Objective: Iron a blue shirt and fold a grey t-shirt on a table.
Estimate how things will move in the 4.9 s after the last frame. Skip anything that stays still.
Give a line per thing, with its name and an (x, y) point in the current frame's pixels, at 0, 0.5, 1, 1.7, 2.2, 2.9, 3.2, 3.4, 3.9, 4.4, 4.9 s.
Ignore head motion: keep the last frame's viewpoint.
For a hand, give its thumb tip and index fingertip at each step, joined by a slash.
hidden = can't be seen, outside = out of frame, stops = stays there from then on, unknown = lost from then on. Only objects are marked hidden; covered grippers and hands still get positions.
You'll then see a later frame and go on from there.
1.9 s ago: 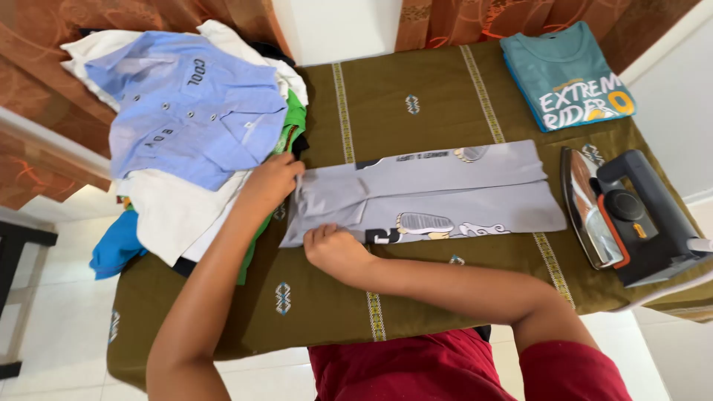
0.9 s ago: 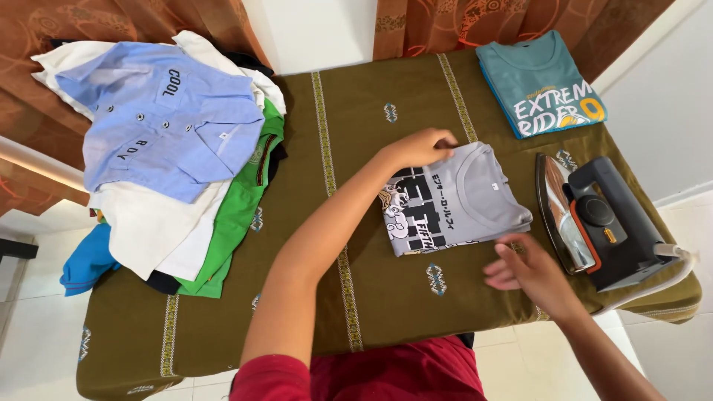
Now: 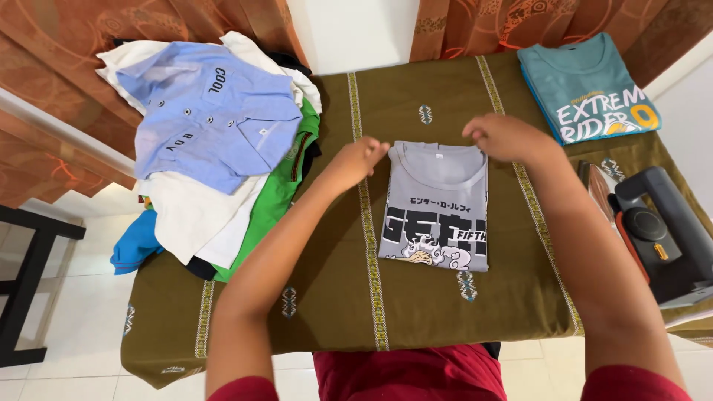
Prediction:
grey printed t-shirt: (437, 206) (433, 203) (431, 204) (432, 201) (434, 198) (434, 202) (485, 221) (554, 165) (548, 94) (566, 76) (573, 82)
left hand: (387, 148)/(377, 153) (396, 141)/(397, 138) (406, 185)/(412, 171) (426, 288)/(437, 241) (424, 248)/(425, 206) (405, 203)/(390, 167) (439, 221)/(427, 171) (496, 169)/(488, 104) (520, 108)/(501, 67) (529, 133)/(536, 117) (465, 193)/(475, 173)
right hand: (471, 143)/(467, 132) (475, 153)/(478, 148) (436, 179)/(435, 175) (475, 264)/(478, 269) (433, 245)/(453, 201) (464, 209)/(476, 202) (525, 213)/(531, 195) (620, 137)/(623, 120) (587, 112)/(592, 96) (602, 93)/(612, 66) (580, 131)/(577, 94)

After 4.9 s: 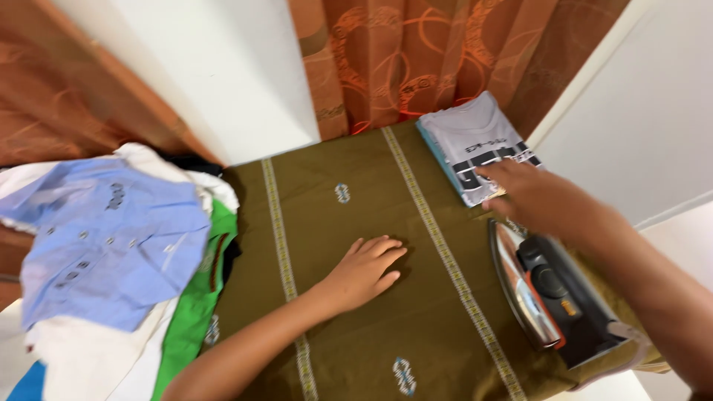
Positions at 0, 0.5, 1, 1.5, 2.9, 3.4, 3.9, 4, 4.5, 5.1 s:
light blue sleeveless shirt: (111, 239) (111, 239) (111, 239) (88, 252) (245, 238) (420, 216) (355, 241) (331, 273) (347, 277) (351, 299)
left hand: (397, 279)/(405, 254) (328, 325)/(315, 283) (284, 290)/(278, 256) (200, 243)/(189, 235) (305, 276)/(319, 255) (238, 133)/(229, 125) (192, 148)/(190, 139) (184, 215)/(192, 193) (266, 379)/(282, 354) (276, 386)/(280, 360)
right hand: (487, 205)/(477, 168) (348, 304)/(346, 263) (335, 308)/(335, 270) (330, 316)/(326, 276) unknown

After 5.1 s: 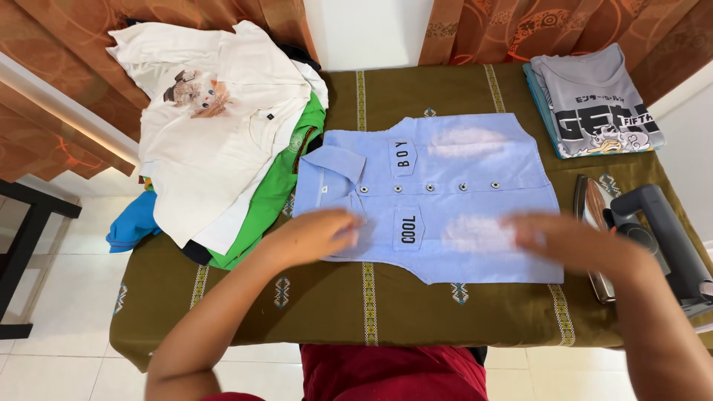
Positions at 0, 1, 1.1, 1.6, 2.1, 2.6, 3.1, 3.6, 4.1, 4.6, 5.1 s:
dark grey clothes iron: (643, 245) (643, 245) (643, 245) (629, 251) (603, 208) (453, 223) (447, 220) (450, 223) (443, 232) stops
left hand: (351, 248)/(355, 231) (394, 238)/(405, 203) (388, 241)/(399, 210) (381, 236)/(396, 211) (352, 206)/(359, 185) (345, 197)/(361, 184) (361, 211)/(373, 190) stops
right hand: (514, 241)/(503, 226) (451, 200)/(455, 170) (456, 203)/(459, 174) (630, 218)/(672, 211) (616, 183)/(652, 177) (422, 213)/(440, 196) (419, 201)/(447, 190) (420, 204)/(449, 195) (418, 227)/(441, 208) stops

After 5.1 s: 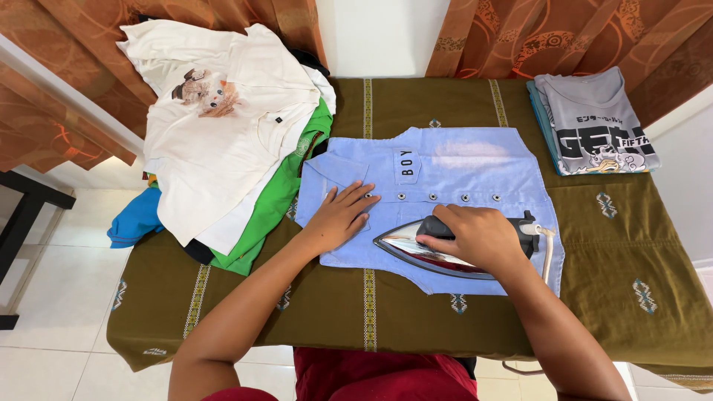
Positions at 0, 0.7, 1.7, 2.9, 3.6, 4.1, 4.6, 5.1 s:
dark grey clothes iron: (457, 244) (457, 244) (483, 245) (500, 242) (502, 241) (498, 245) (497, 245) (492, 244)
right hand: (420, 237)/(443, 218) (420, 238)/(440, 216) (445, 244)/(468, 226) (463, 235)/(490, 223) (462, 216)/(494, 211) (459, 236)/(486, 222) (457, 244)/(484, 228) (460, 245)/(484, 225)

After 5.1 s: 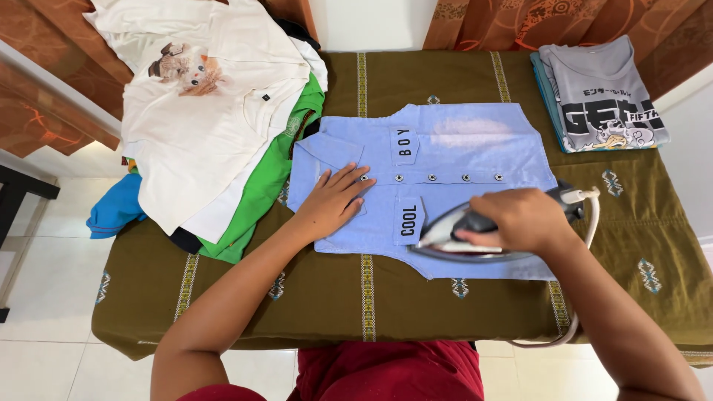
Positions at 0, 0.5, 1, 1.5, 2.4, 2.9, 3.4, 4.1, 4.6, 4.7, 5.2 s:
dark grey clothes iron: (492, 228) (498, 222) (490, 228) (498, 222) (523, 229) (495, 162) (490, 137) (488, 143) (491, 143) (492, 142) (502, 137)
left hand: (360, 203)/(372, 182) (360, 203)/(372, 182) (360, 202)/(372, 182) (360, 204)/(373, 182) (359, 199)/(370, 179) (404, 162)/(402, 132) stops
right hand: (459, 230)/(484, 209) (456, 213)/(488, 201) (454, 229)/(482, 211) (457, 209)/(488, 197) (495, 222)/(527, 208) (462, 144)/(483, 128) (461, 104)/(490, 100) (445, 133)/(470, 120) (457, 139)/(481, 123) (458, 125)/(485, 111) (472, 114)/(502, 106)

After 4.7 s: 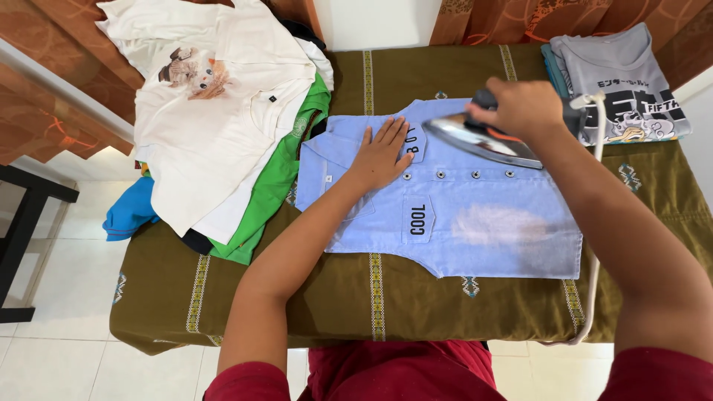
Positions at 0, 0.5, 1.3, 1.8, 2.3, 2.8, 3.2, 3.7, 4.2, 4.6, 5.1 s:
dark grey clothes iron: (501, 131) (512, 126) (501, 126) (495, 121) (498, 123) (509, 139) (531, 121) (525, 121) (428, 143) (401, 141) (399, 136)
left hand: (410, 155)/(404, 123) (410, 155)/(404, 122) (419, 101)/(418, 95) (411, 97)/(415, 94) (413, 96)/(417, 90) (445, 105)/(449, 97) (465, 151)/(459, 121) (366, 150)/(381, 132) (330, 163)/(335, 165) (323, 147)/(329, 146) (320, 151)/(323, 157)
right hand: (465, 115)/(493, 101) (480, 104)/(512, 95) (465, 106)/(494, 95) (461, 85)/(494, 82) (462, 84)/(494, 83) (473, 132)/(498, 114) (500, 80)/(535, 79) (492, 82)/(525, 79) (389, 117)/(418, 105) (359, 115)/(389, 109) (356, 112)/(382, 100)

